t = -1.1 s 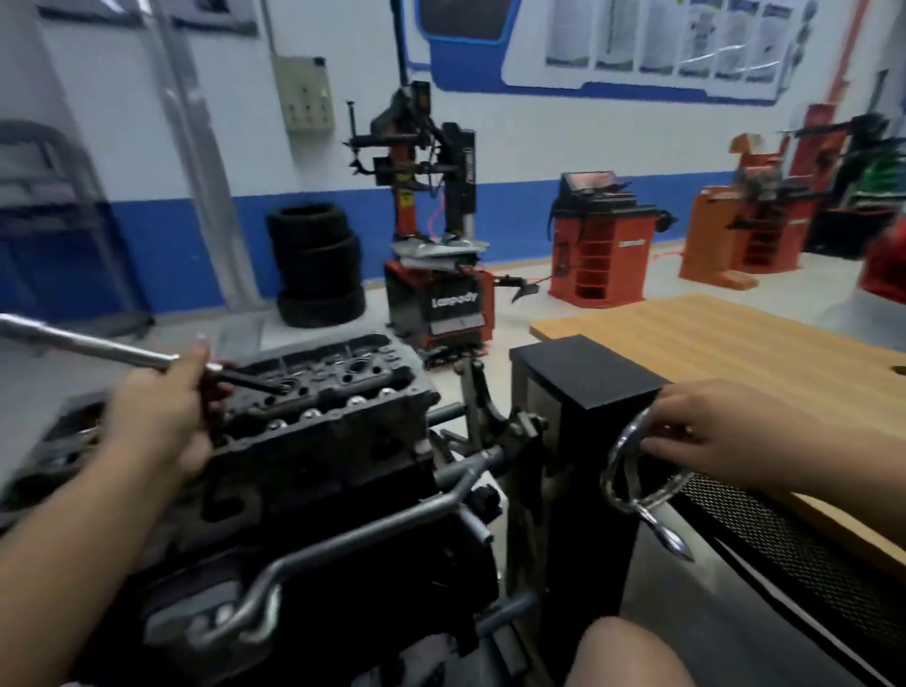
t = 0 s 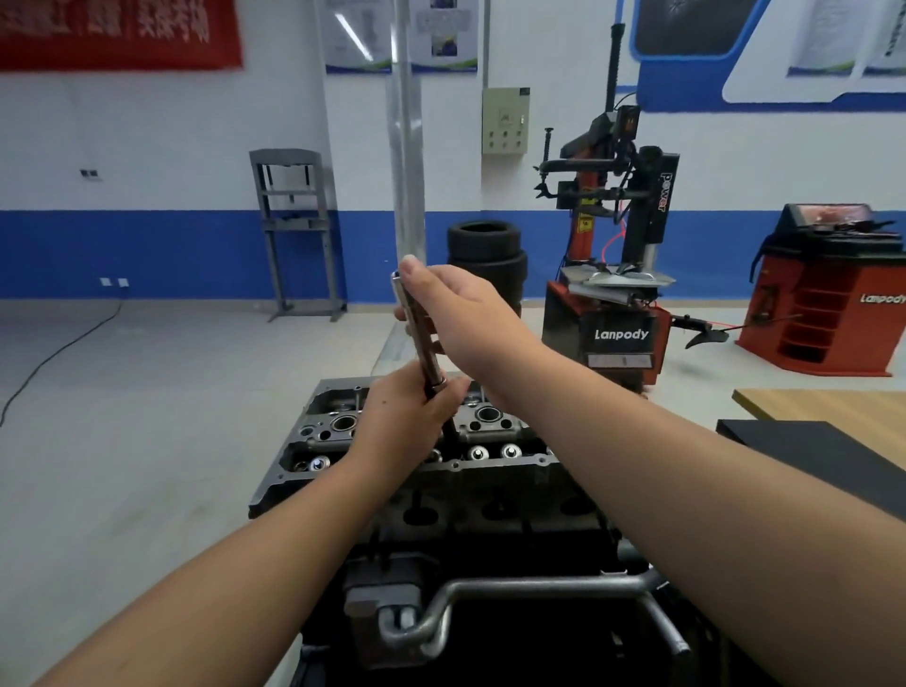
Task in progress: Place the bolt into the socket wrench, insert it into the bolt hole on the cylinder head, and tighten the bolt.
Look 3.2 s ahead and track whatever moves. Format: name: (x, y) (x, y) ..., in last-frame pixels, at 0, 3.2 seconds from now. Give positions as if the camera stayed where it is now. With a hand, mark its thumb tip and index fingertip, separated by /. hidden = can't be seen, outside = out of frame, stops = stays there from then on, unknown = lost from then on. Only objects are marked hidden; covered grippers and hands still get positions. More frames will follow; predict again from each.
chrome socket extension bar with black bit: (428, 361) (446, 368)
left hand: (456, 380)/(445, 402) (457, 372)/(463, 376)
right hand: (402, 257)/(396, 291) (433, 268)/(433, 289)

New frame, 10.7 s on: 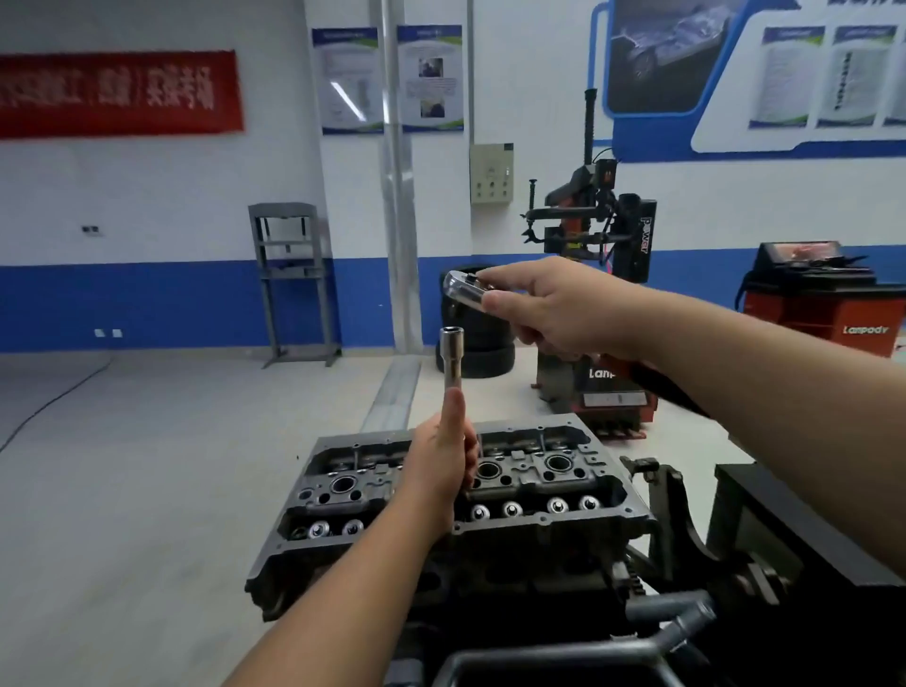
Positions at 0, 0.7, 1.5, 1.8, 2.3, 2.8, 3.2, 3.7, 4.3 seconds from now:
ratchet wrench with red and black handle: (580, 344) (553, 305) (536, 310) (525, 310) (534, 308) (556, 313) (568, 331) (564, 335) (583, 343)
right hand: (484, 293)/(468, 288) (470, 301)/(434, 276) (476, 311)/(419, 275) (483, 305)/(420, 272) (487, 295)/(414, 268) (487, 297)/(426, 264) (504, 316)/(482, 317) (493, 310)/(444, 297) (476, 321)/(491, 343)

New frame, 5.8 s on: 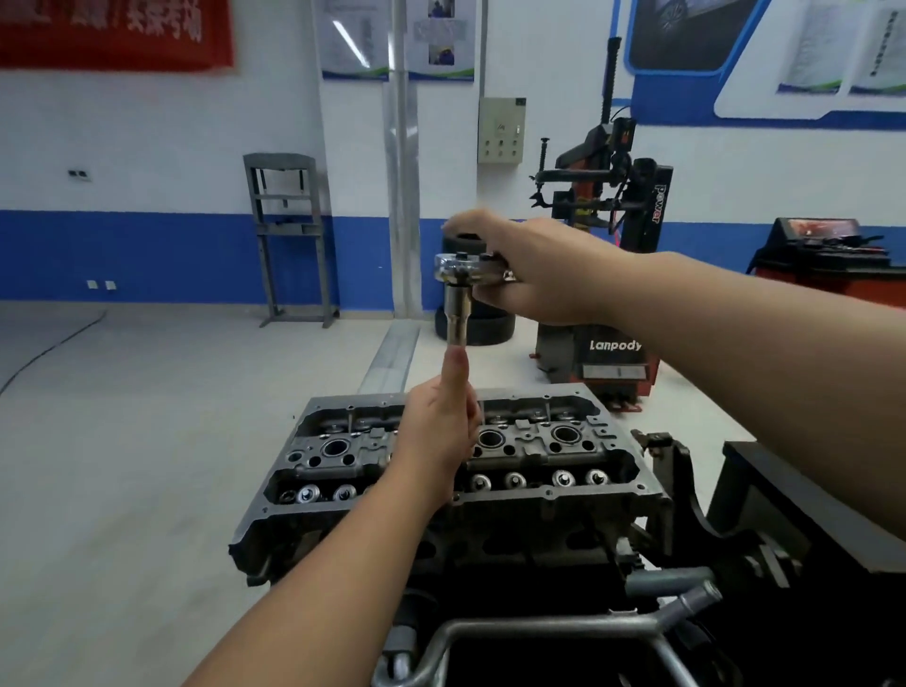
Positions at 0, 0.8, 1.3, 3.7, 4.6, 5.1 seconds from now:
chrome socket extension bar with black bit: (457, 358) (458, 360) hidden hidden (457, 379) (450, 371)
ratchet wrench with red and black handle: (566, 279) (570, 231) hidden hidden hidden hidden
right hand: (479, 287)/(449, 231) (528, 223)/(484, 202) unknown

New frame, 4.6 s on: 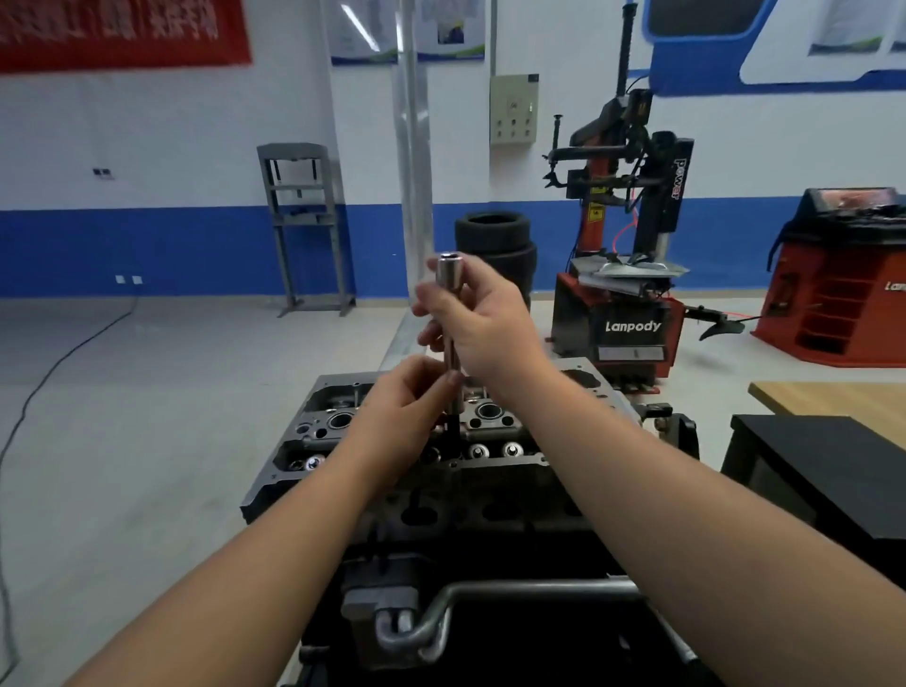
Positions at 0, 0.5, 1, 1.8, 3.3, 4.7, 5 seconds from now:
right hand: (419, 280)/(423, 281) (426, 353)/(431, 361) (442, 356)/(442, 362) (412, 314)/(436, 308) (430, 321)/(435, 343) (442, 316)/(439, 339) (436, 316)/(447, 335)

